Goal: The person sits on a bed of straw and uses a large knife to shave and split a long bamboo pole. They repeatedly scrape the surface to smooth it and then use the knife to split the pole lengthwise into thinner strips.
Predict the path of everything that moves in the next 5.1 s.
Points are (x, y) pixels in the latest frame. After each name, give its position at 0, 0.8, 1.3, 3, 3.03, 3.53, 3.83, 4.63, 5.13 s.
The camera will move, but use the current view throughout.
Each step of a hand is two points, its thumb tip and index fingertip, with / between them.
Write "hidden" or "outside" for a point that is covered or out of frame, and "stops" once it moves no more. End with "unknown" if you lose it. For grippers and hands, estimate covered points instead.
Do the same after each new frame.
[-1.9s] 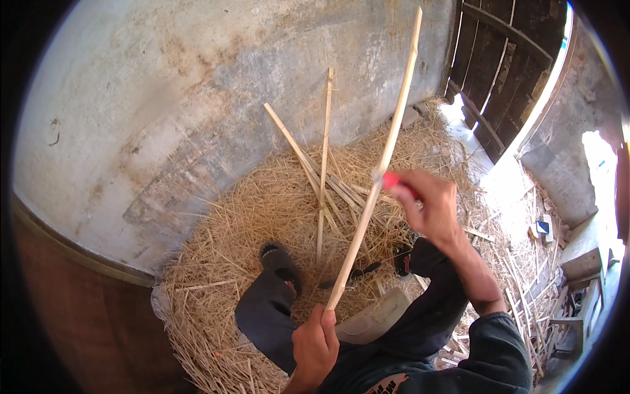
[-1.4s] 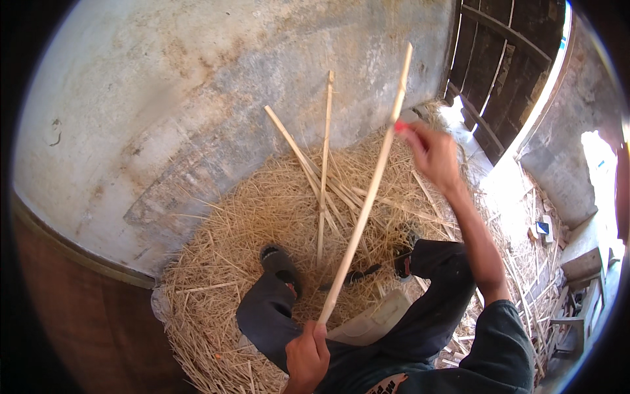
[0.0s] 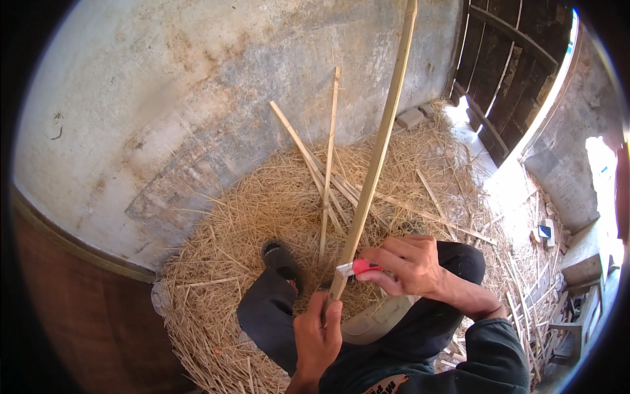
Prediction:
long bamboo strip: (382, 146) (381, 165) (371, 194) (273, 168) (273, 167) (275, 161) (265, 168) (323, 151) (319, 148)
red utility knife: (363, 266) (391, 190) (406, 107) (383, 261) stops
large black knife: (356, 276) (356, 276) (356, 276) (353, 284) (353, 284) (342, 257) (344, 216) (313, 262) (308, 240)
left hand: (338, 301)/(334, 308) (329, 324)/(327, 327) (315, 338)/(314, 337) (247, 326)/(262, 342) (247, 326)/(263, 343) (249, 324)/(271, 343) (254, 308)/(275, 326) (311, 283)/(310, 285) (319, 285)/(313, 297)
right hand: (364, 272)/(368, 251) (395, 179)/(396, 166) (411, 108)/(409, 113) (365, 281)/(364, 271) (366, 281)/(364, 272) (352, 259)/(361, 257) (352, 224)/(367, 217) (356, 279)/(348, 225) (346, 266)/(364, 239)

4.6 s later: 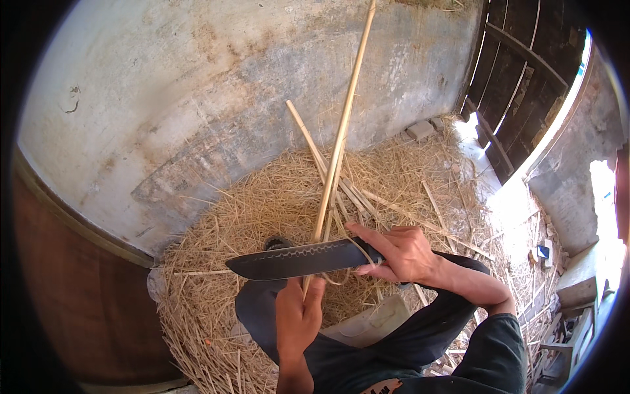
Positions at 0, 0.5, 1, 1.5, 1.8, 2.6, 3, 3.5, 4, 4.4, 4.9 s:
long bamboo strip: (338, 150) (334, 147) (335, 146) (361, 187) (349, 199) (369, 196) (376, 175) (349, 189) (346, 188) (344, 187) (340, 193)
large black knife: (315, 259) (312, 238) (317, 229) (365, 119) (414, 84) (416, 122) (410, 120) (347, 170) (324, 232) (330, 205) (319, 219)
left hand: (315, 275)/(313, 278) (322, 278)/(315, 290) (314, 276)/(313, 294) (315, 308)/(310, 318) (304, 328)/(298, 327) (303, 332)/(294, 325) (341, 279)/(338, 287) (327, 280)/(328, 301) (326, 281)/(325, 303) (325, 290)/(324, 311) (323, 291)/(324, 310)
right hand: (359, 274)/(356, 222) (350, 262)/(369, 237) (350, 237)/(372, 220) (381, 158)/(394, 154) (426, 107)/(435, 123) (408, 127)/(387, 132) (403, 137)/(380, 147) (399, 203)/(406, 188) (372, 214)/(391, 193) (368, 199)/(383, 189) (358, 220)/(370, 201)

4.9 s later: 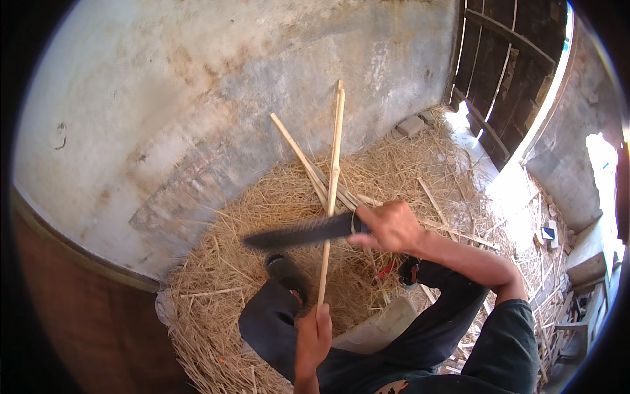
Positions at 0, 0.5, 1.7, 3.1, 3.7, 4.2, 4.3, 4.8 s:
long bamboo strip: (331, 205) (328, 217) (263, 273) (276, 169) (239, 149) (286, 166) (281, 170) (268, 179)
large black knife: (315, 231) (359, 133) (407, 132) (335, 202) (331, 192) (369, 238) (355, 247) (347, 256)
left hand: (324, 305)/(328, 324) (308, 320)/(315, 343) (250, 319)/(241, 318) (353, 238)/(348, 236) (266, 161)/(282, 168) (301, 178)/(306, 190) (299, 182)/(305, 192) (282, 188)/(289, 197)
right hand: (351, 233)/(363, 210) (384, 172)/(390, 178) (398, 136)/(407, 147) (334, 246)/(333, 250) (334, 225)/(330, 221) (363, 256)/(358, 257) (355, 265)/(350, 268) (349, 267)/(341, 278)

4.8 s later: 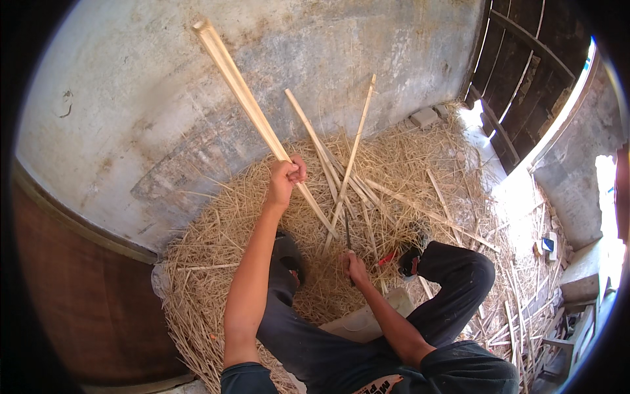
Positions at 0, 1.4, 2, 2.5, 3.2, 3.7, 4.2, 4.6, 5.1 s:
long bamboo strip: (279, 154) (272, 159) (259, 184) stops
large black knife: (348, 240) (340, 229) (339, 224) (336, 230) (348, 227) (350, 214) (345, 221) (337, 241) (337, 230)
left hand: (292, 164)/(298, 174) (286, 171)/(289, 180) (286, 196)/(287, 203) (282, 196)/(284, 206) stops
right hand: (350, 252)/(341, 262) (346, 241)/(339, 253) (345, 241)/(340, 253) (344, 246)/(340, 258) (346, 242)/(343, 255) (349, 239)/(341, 249) (343, 236)/(344, 239) (341, 255)/(342, 263) (339, 244)/(338, 254)

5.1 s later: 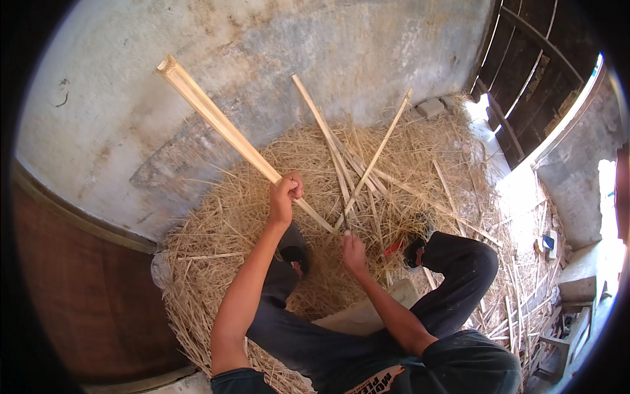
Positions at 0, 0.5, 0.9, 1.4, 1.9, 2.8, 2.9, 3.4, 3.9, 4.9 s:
long bamboo strip: (266, 169) (269, 164) (269, 163) (267, 164) (239, 163) (222, 159) (223, 159) (219, 149) (241, 140) (238, 139)
large black knife: (346, 219) (348, 231) (345, 250) (343, 251) (367, 223) (373, 227) (373, 227) (372, 228) (358, 224) (331, 211)
left hand: (295, 181)/(295, 193) (294, 176)/(295, 188) (292, 172)/(294, 183) (293, 174)/(293, 186) (259, 163)/(263, 174) (247, 156)/(253, 166) (248, 155)/(253, 165) (255, 153)/(259, 163) (274, 148)/(276, 159) (270, 149)/(272, 159)
right hand: (349, 232)/(346, 243) (348, 246)/(348, 257) (345, 253)/(345, 264) (344, 254)/(343, 268) (368, 236)/(362, 247) (372, 241)/(368, 251) (372, 241)/(369, 251) (372, 241)/(369, 252) (361, 239)/(358, 249) (336, 223)/(335, 234)

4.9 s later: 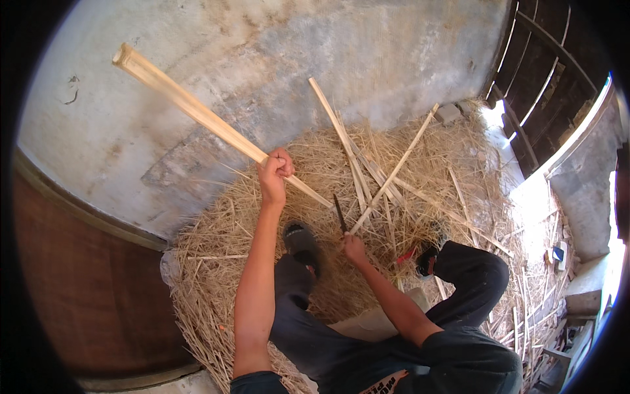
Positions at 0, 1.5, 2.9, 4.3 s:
long bamboo strip: (248, 149) (240, 156) (238, 164) (316, 206)
large black knife: (341, 219) (339, 230) (347, 205) (488, 181)
left hand: (280, 159)/(282, 170) (269, 160)/(272, 172) (268, 168)/(266, 181) (158, 199)/(170, 215)
right hand: (345, 231)/(345, 242) (339, 231)/(340, 243) (347, 217)/(341, 229) (469, 190)/(457, 179)

